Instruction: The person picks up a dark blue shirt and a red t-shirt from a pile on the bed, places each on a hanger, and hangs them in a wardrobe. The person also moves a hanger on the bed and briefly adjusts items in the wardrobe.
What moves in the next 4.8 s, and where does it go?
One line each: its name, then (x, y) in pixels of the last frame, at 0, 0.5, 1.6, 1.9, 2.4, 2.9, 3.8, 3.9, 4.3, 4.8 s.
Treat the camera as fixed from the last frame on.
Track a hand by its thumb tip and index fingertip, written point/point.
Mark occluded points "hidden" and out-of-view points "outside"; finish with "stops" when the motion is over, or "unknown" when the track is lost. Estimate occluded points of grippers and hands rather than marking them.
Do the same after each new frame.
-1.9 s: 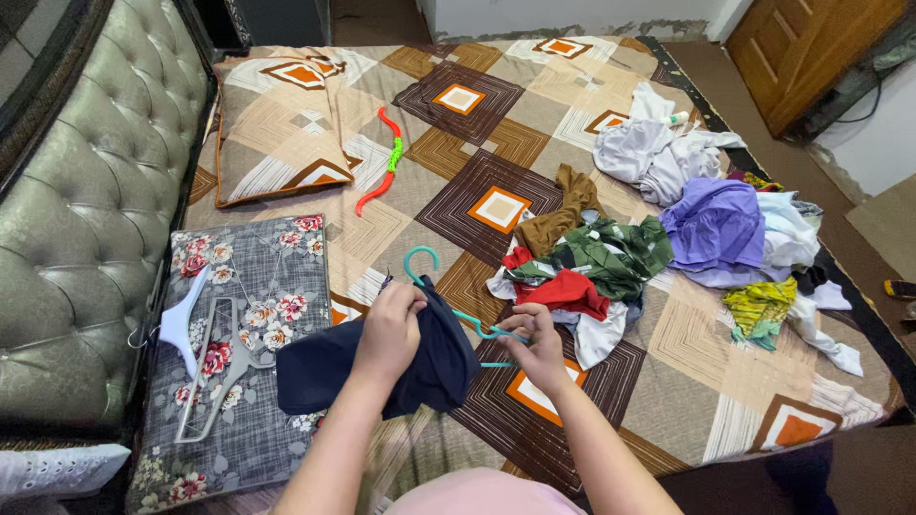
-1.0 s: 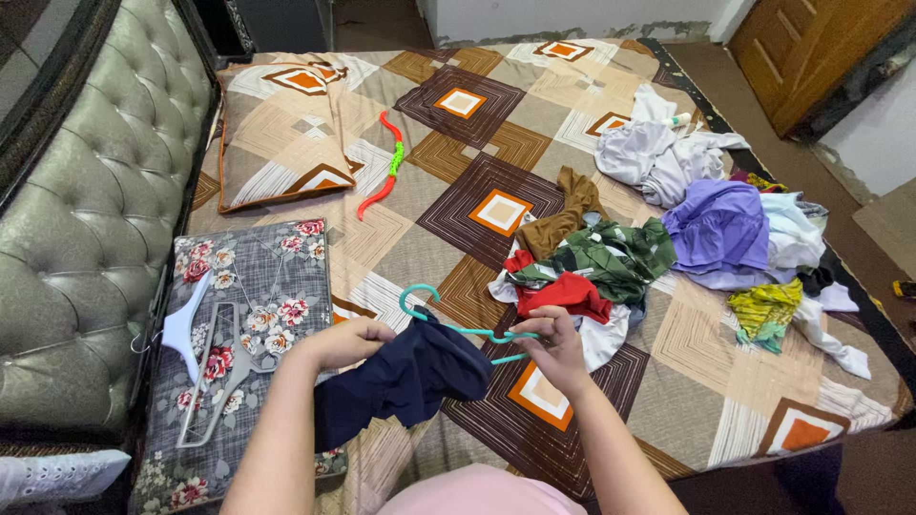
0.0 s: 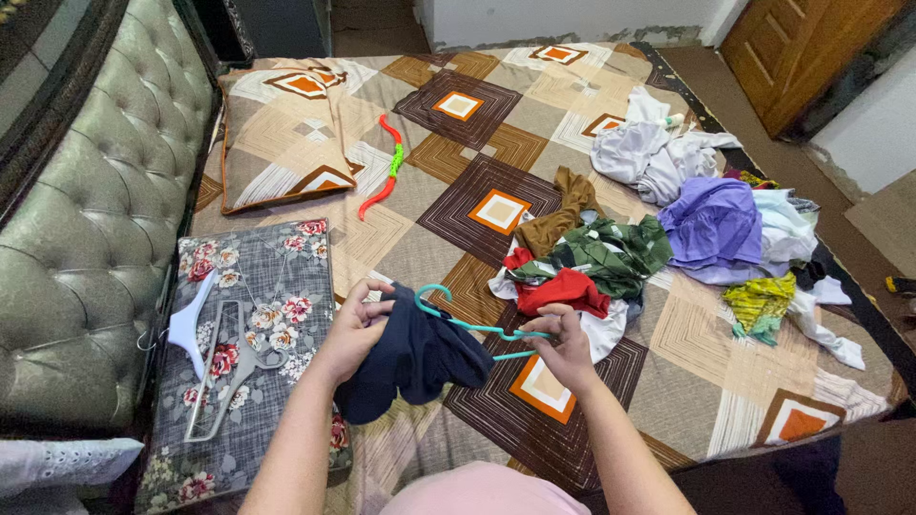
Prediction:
dark blue shirt: (411, 355) (418, 360) (381, 356) (381, 366) (388, 413) (424, 428) (520, 365) (534, 359) (535, 364) (514, 376)
teal plastic hanger: (447, 323) (446, 326) (438, 346) (446, 364) (457, 415) (491, 447) (465, 364) (463, 356) (452, 353) (467, 349)
left hand: (395, 320)/(391, 291) (389, 327)/(393, 298) (354, 320)/(328, 288) (361, 342)/(359, 292) (357, 372)/(384, 331) (390, 392)/(432, 358) (460, 372)/(471, 322) (458, 367)/(459, 320) (442, 343)/(432, 317) (451, 344)/(456, 317)
right hand: (533, 339)/(543, 312) (530, 339)/(541, 316) (501, 352)/(505, 322) (499, 364)/(500, 333) (478, 408)/(484, 361) (475, 383)/(473, 354) (620, 307)/(646, 264) (644, 301)/(676, 260) (688, 304)/(684, 300) (581, 342)/(581, 317)

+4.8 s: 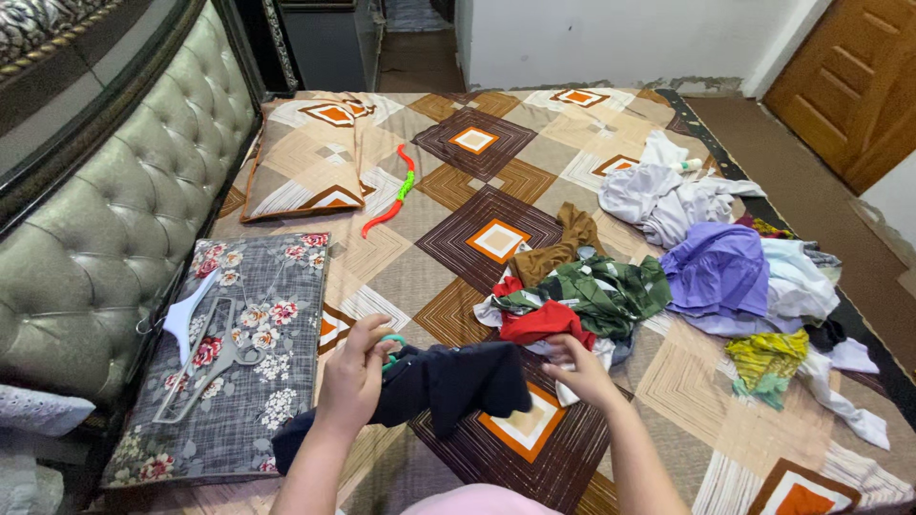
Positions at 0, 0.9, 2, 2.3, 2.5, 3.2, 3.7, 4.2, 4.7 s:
dark blue shirt: (437, 383) (433, 398) (419, 344) (436, 364) (461, 388) (422, 362) (403, 387) stops
teal plastic hanger: (392, 351) (376, 372) (380, 359) (384, 368) (381, 372) (372, 348) (372, 363) (371, 365) (363, 365)
left hand: (379, 345)/(384, 318) (383, 353)/(372, 332) (365, 357)/(344, 353) (369, 364)/(347, 359) (362, 363)/(344, 354) (351, 349)/(332, 344) (356, 359)/(339, 355) (354, 359)/(340, 349) (348, 345)/(335, 333)
right hand: (545, 369)/(549, 343) (515, 342)/(524, 321) (509, 345)/(519, 313) (508, 335)/(518, 305) (535, 324)/(550, 300) (518, 337)/(532, 313) (469, 350)/(472, 331) (466, 353)/(474, 337) (466, 344)/(476, 347)

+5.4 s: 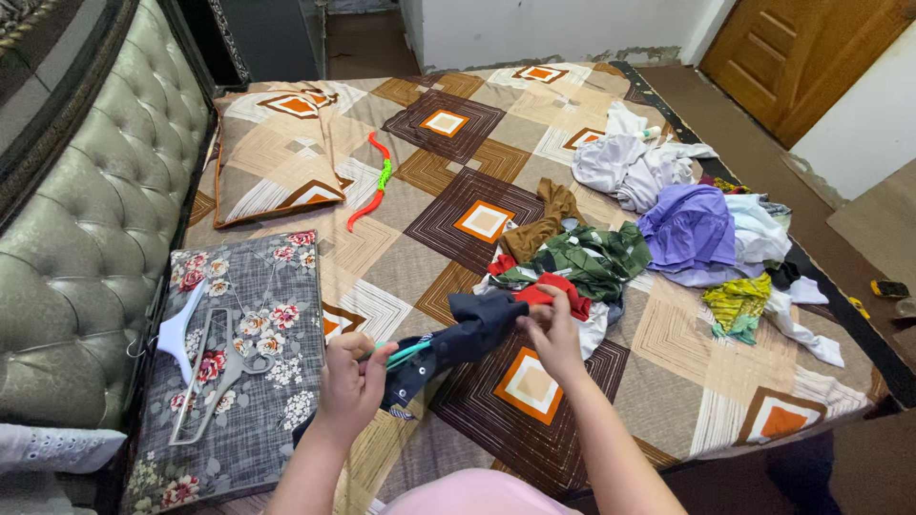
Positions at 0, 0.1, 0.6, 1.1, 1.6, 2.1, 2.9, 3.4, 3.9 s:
dark blue shirt: (451, 343) (455, 346) (472, 362) (457, 365) (465, 389) (453, 369) (477, 358) (469, 366) (491, 376)
teal plastic hanger: (406, 352) (406, 352) (383, 346) (432, 345) (444, 356) (414, 348) (416, 346) (445, 346) (470, 355)
left hand: (386, 350)/(367, 343) (384, 350)/(367, 342) (354, 329)/(329, 327) (412, 349)/(396, 342) (419, 357)/(407, 348) (389, 336)/(369, 332) (382, 338)/(360, 336) (417, 355)/(401, 351) (443, 361)/(430, 355)
right hand: (527, 321)/(540, 291) (536, 315)/(550, 294) (568, 315)/(593, 300) (500, 329)/(517, 296) (492, 338)/(503, 307) (503, 379)/(505, 359) (597, 300)/(624, 295) (532, 319)/(551, 303) (524, 342)/(536, 330)

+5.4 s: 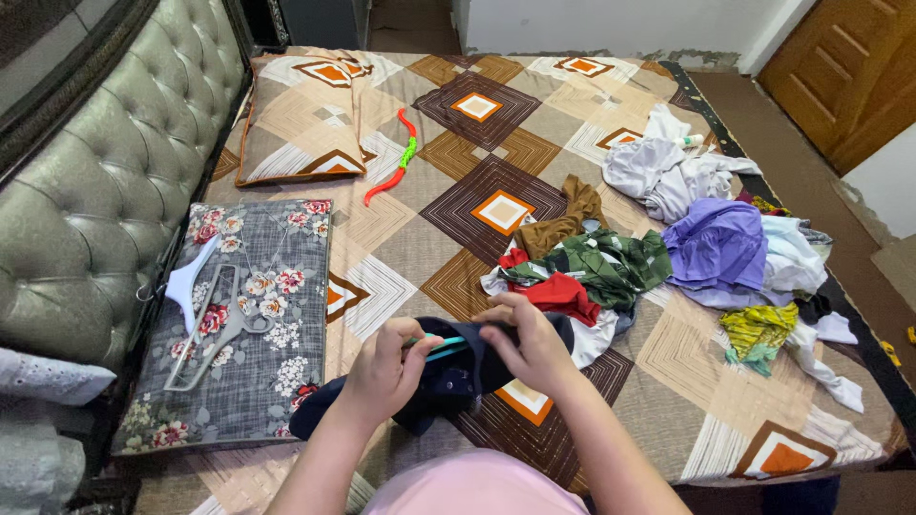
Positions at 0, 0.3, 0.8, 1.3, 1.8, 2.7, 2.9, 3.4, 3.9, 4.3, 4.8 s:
dark blue shirt: (451, 379) (440, 388) (433, 358) (446, 342) (422, 347) (446, 367) (448, 367) (450, 359) (453, 369) stops
teal plastic hanger: (445, 346) (445, 342) (459, 326) (501, 305) (494, 309) (467, 316) (469, 315) (478, 316) (468, 313) (468, 315) (457, 311)
left hand: (429, 344)/(415, 335) (444, 337)/(430, 315) (387, 313)/(379, 291) (338, 321)/(344, 309) (309, 292)/(304, 285) (409, 305)/(404, 299) (426, 319)/(424, 311) (405, 310)/(403, 287) (393, 316)/(395, 309) (400, 321)/(400, 313) (405, 319)/(408, 319)
right hand: (485, 332)/(495, 302) (452, 349)/(466, 302) (493, 321)/(515, 300) (524, 298)/(565, 279) (524, 308)/(565, 287) (494, 320)/(529, 303) (491, 318)/(528, 303) (506, 324)/(538, 303) (535, 320)/(561, 291) (544, 327)/(570, 305) (525, 323)/(554, 311)

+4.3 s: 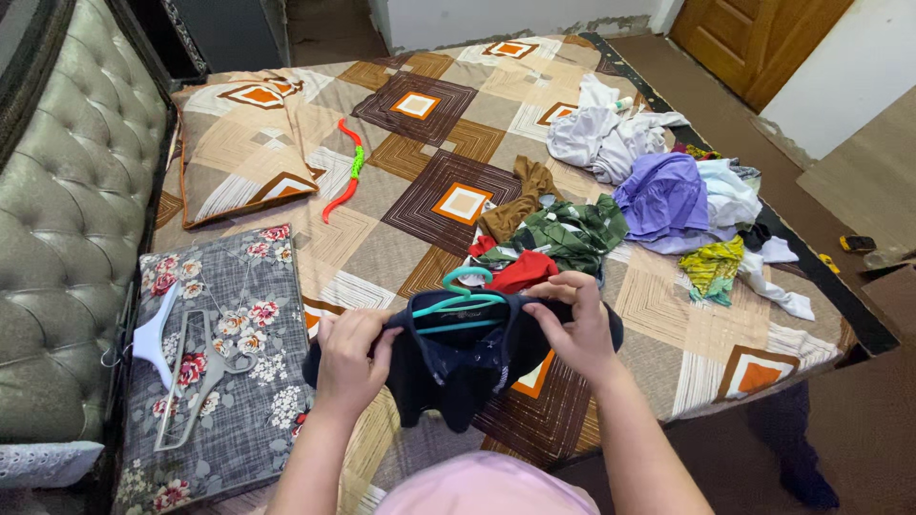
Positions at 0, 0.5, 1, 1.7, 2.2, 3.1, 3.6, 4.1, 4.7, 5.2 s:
dark blue shirt: (458, 366) (455, 365) (448, 348) (354, 430) outside outside outside hidden hidden hidden
teal plastic hanger: (458, 309) (447, 307) (442, 294) (326, 386) outside hidden hidden hidden hidden hidden
left hand: (393, 328)/(391, 320) (398, 326)/(401, 324) (415, 341)/(400, 332) outside outside unknown
right hand: (533, 306)/(554, 279) (515, 306)/(540, 288) (508, 291)/(537, 277) (389, 329)/(410, 300) outside/(193, 508) unknown

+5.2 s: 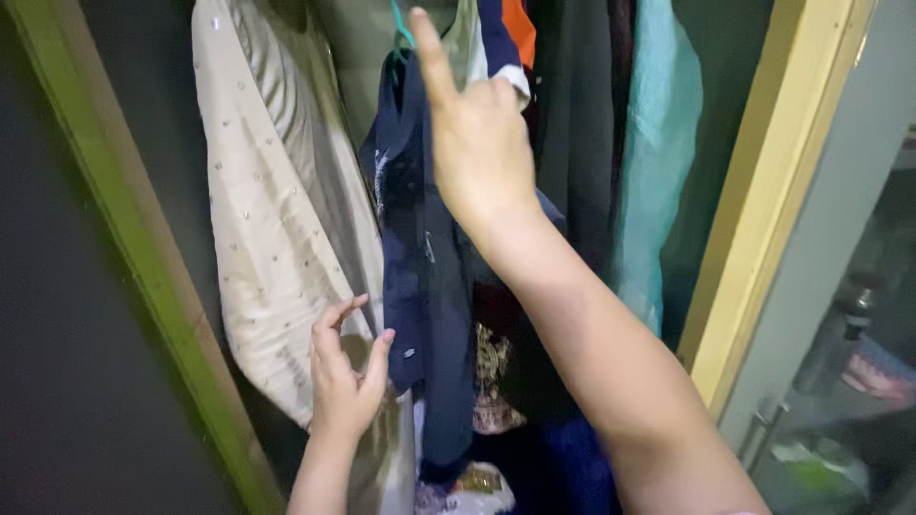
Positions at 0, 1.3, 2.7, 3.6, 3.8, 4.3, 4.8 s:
dark blue shirt: (422, 272) (496, 186) (491, 172) (491, 172) hidden hidden hidden
left hand: (387, 333)/(349, 301) (438, 184)/(428, 128) (435, 253)/(415, 209) (662, 494)/(657, 427) outside outside unknown
right hand: (466, 116)/(426, 15) outside (513, 62)/(495, 1) outside/(858, 479) outside unknown

